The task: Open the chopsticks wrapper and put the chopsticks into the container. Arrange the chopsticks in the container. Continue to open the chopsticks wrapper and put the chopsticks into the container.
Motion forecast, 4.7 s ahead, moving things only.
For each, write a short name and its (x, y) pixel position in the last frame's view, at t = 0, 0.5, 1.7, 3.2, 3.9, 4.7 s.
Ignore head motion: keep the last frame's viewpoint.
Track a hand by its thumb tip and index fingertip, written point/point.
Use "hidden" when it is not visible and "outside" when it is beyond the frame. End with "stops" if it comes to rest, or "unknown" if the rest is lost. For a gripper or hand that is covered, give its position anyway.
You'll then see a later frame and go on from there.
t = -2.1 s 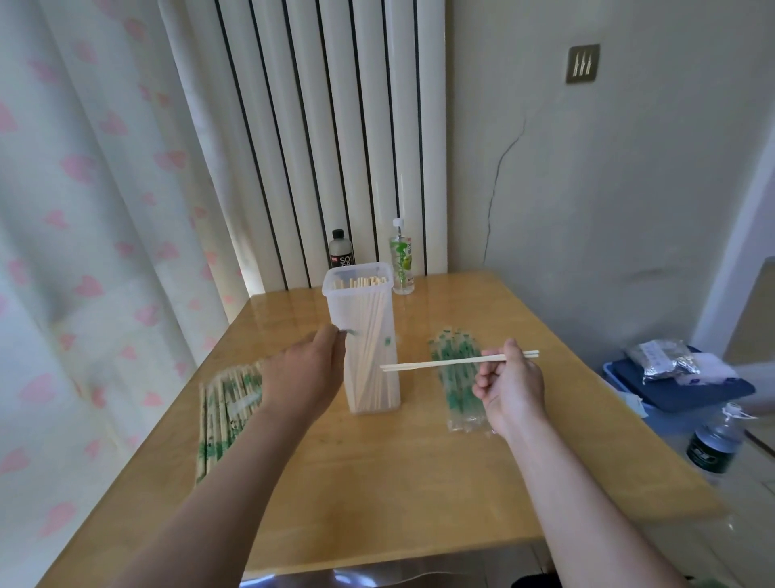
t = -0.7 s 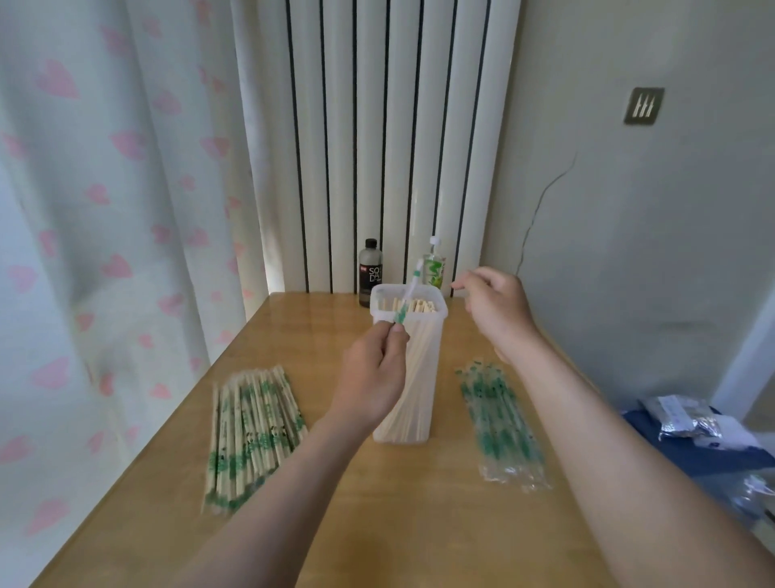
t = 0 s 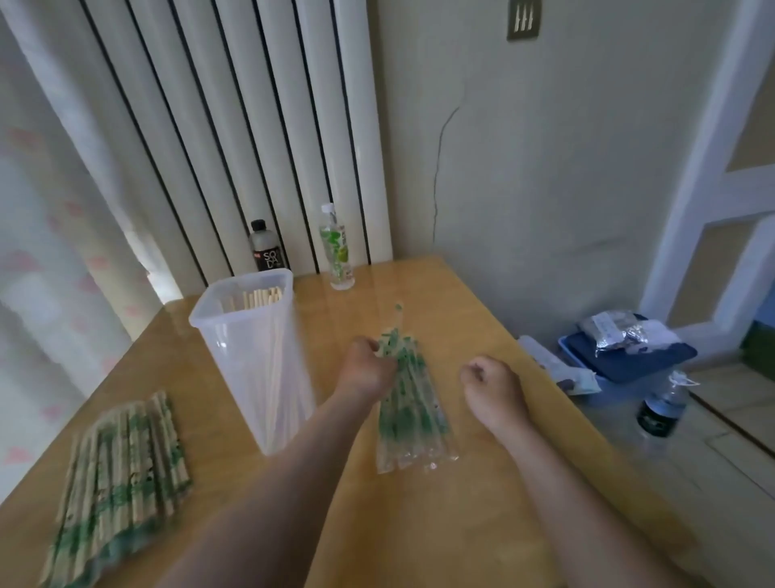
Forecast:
clear green-printed wrapper: (390, 348) (390, 390) hidden hidden hidden hidden
left hand: (391, 356)/(377, 346) (393, 353)/(392, 364) (233, 404)/(239, 356) (220, 366)/(243, 365) (155, 417)/(166, 412) (77, 509)/(92, 483)
right hand: (465, 371)/(463, 385) (462, 375)/(461, 386) (312, 394)/(298, 337) (300, 351)/(288, 364) (249, 430)/(238, 441) (172, 474)/(174, 478)

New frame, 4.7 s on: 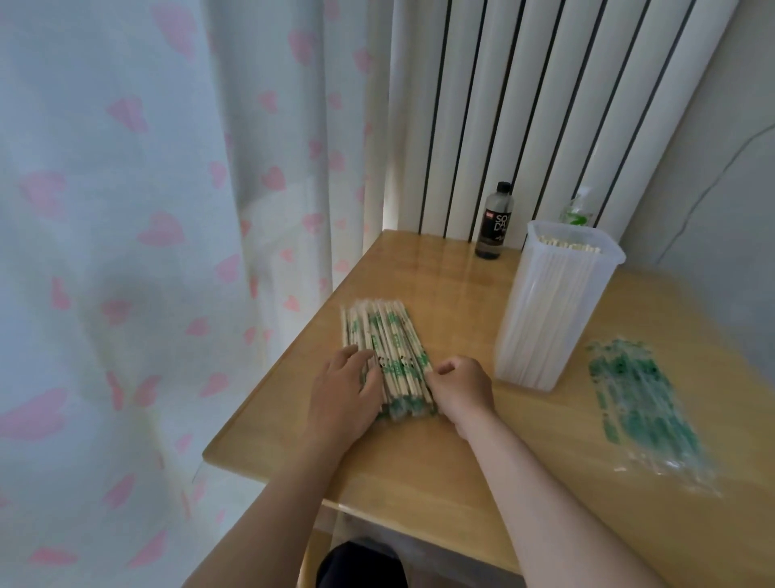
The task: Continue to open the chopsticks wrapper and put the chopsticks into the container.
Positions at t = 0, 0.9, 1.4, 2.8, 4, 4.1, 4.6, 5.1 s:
pair of wooden chopsticks: (418, 349) (418, 349) (420, 347) (561, 374) (601, 370) (631, 371) (639, 369) (743, 342)
clear green-printed wrapper: (418, 349) (418, 349) (420, 347) (552, 373) (544, 363) (527, 361) (528, 368) (484, 302)
left hand: (374, 363)/(373, 349) (369, 359)/(369, 352) (369, 359)/(370, 354) (544, 385)/(542, 383) (530, 365)/(507, 372) (522, 364)/(500, 371) (526, 378)/(505, 384) (494, 304)/(489, 331)
right hand: (430, 371)/(429, 375) (443, 374)/(445, 381) (430, 371)/(436, 382) (629, 349)/(585, 348) (679, 361)/(660, 379) (707, 358)/(696, 386) (680, 354)/(658, 360) outside/(764, 333)

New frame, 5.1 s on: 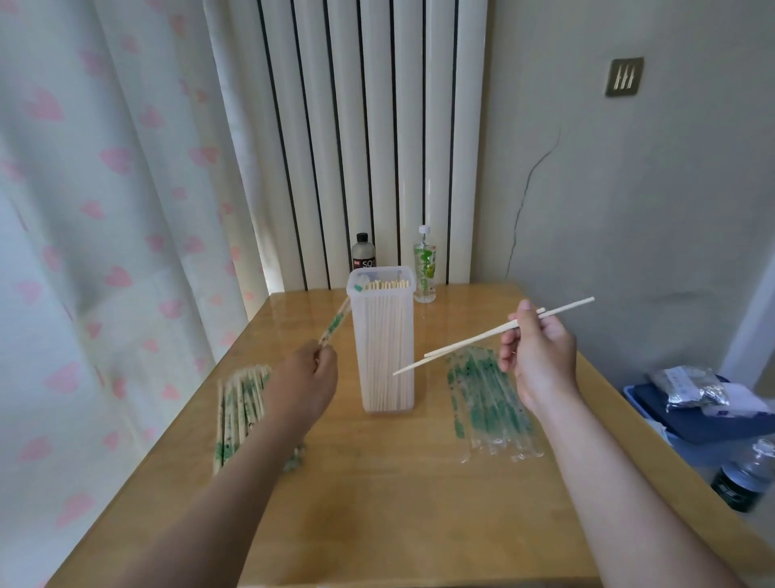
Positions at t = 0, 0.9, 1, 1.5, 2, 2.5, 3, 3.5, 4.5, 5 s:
pair of wooden chopsticks: (494, 332) (378, 333) hidden hidden hidden hidden hidden hidden hidden hidden
clear green-printed wrapper: (318, 348) (313, 319) (324, 320) (452, 341) (463, 380) (463, 408) hidden hidden hidden hidden
pair of wooden chopsticks: hidden hidden hidden hidden hidden hidden hidden (277, 411) (277, 390) (320, 390)
clear green-printed wrapper: hidden hidden hidden hidden hidden hidden hidden (277, 411) (277, 390) (320, 390)
left hand: (324, 348)/(326, 372) (322, 315)/(339, 330) (332, 315)/(348, 334) (461, 349)/(469, 369) (466, 367)/(463, 372) (471, 377)/(465, 384) (404, 391)/(410, 401) (250, 444)/(243, 428) (251, 422)/(256, 417) (326, 383)/(330, 387)
right hand: (523, 304)/(510, 322) (380, 237)/(397, 254) (391, 237)/(400, 254) (461, 311)/(468, 320) (542, 381)/(554, 395) (542, 384)/(551, 398) (440, 366)/(445, 388) (287, 432)/(298, 446) (313, 441)/(316, 446) (340, 424)/(337, 433)

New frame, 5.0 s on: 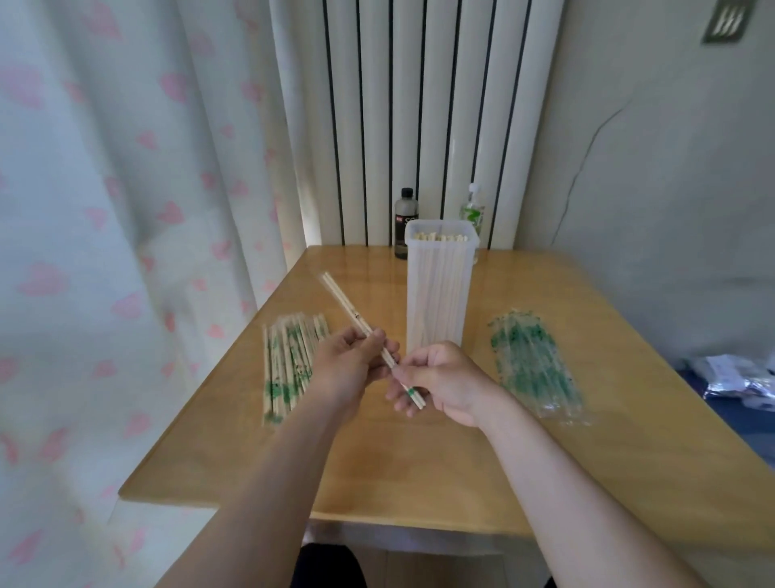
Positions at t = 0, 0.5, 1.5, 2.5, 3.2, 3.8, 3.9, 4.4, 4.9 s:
pair of wooden chopsticks: (373, 339) (379, 335) (378, 333) (505, 331) (469, 218) hidden hidden hidden hidden
clear green-printed wrapper: (373, 339) (377, 333) (363, 327) (379, 304) (395, 303) (443, 311) (459, 315) (512, 310) (522, 364)
left hand: (381, 333)/(384, 337) (391, 329)/(392, 331) (344, 310)/(350, 317) (375, 282)/(380, 286) (393, 278)/(399, 279) (437, 280)/(442, 291) (451, 279)/(458, 291) (504, 284)/(510, 307) (517, 359)/(541, 342)
right hand: (393, 374)/(390, 382) (395, 363)/(398, 365) (436, 361)/(435, 358) (521, 323)/(518, 327) (474, 190)/(478, 205) (478, 242)/(480, 259) (472, 280)/(481, 294) (566, 334)/(569, 330) (606, 373)/(601, 378)

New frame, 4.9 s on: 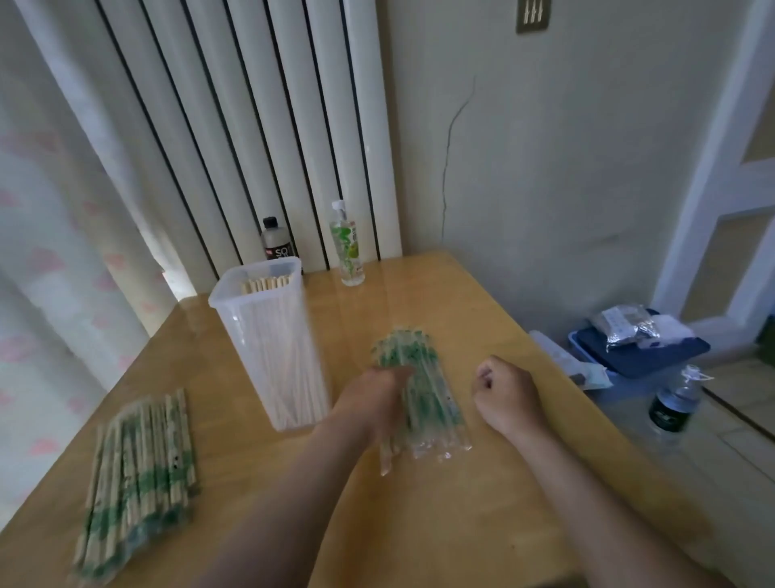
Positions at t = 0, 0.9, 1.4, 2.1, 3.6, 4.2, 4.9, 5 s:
pair of wooden chopsticks: (188, 439) (188, 439) (188, 439) (194, 445) (292, 397) (312, 389) (354, 376) (373, 369)
clear green-printed wrapper: (188, 439) (188, 439) (188, 439) (194, 445) (286, 401) (290, 401) (227, 414) (194, 427)
left hand: (389, 393)/(415, 365) (324, 405)/(345, 385) (157, 492)/(155, 464) (140, 507)/(160, 475) (266, 421)/(250, 436) (262, 419)/(244, 430) (251, 397)/(234, 420) (228, 388)/(212, 418)
right hand: (484, 380)/(480, 387) (415, 379)/(400, 375) (205, 460)/(202, 475) (198, 479)/(194, 491) (310, 376)/(291, 386) (312, 379)/(296, 392) (399, 361)/(389, 367) (410, 361)/(401, 366)

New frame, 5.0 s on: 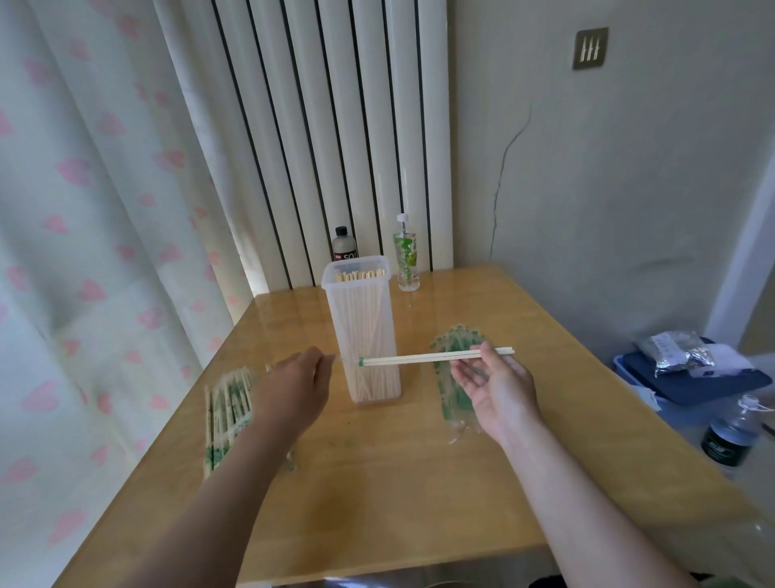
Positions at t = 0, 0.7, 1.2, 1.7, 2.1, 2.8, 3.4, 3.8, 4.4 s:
pair of wooden chopsticks: (437, 356) (395, 246) (370, 251) hidden hidden hidden hidden hidden hidden
clear green-printed wrapper: (291, 390) (300, 286) (295, 290) (334, 307) (423, 331) (446, 394) hidden hidden hidden
left hand: (328, 355)/(316, 378) (302, 275)/(317, 293) (293, 281)/(309, 294) (328, 294)/(346, 299) (429, 321)/(438, 333) (454, 353)/(457, 354) (421, 371)/(426, 380) (275, 420)/(274, 409) (246, 441)/(246, 426)
right hand: (477, 346)/(468, 350) (431, 213)/(420, 227) (370, 205)/(373, 223) (376, 228)/(370, 239) (443, 257)/(445, 260) (528, 372)/(523, 377) (470, 349)/(466, 363) (328, 407)/(323, 421) (273, 425)/(294, 428)

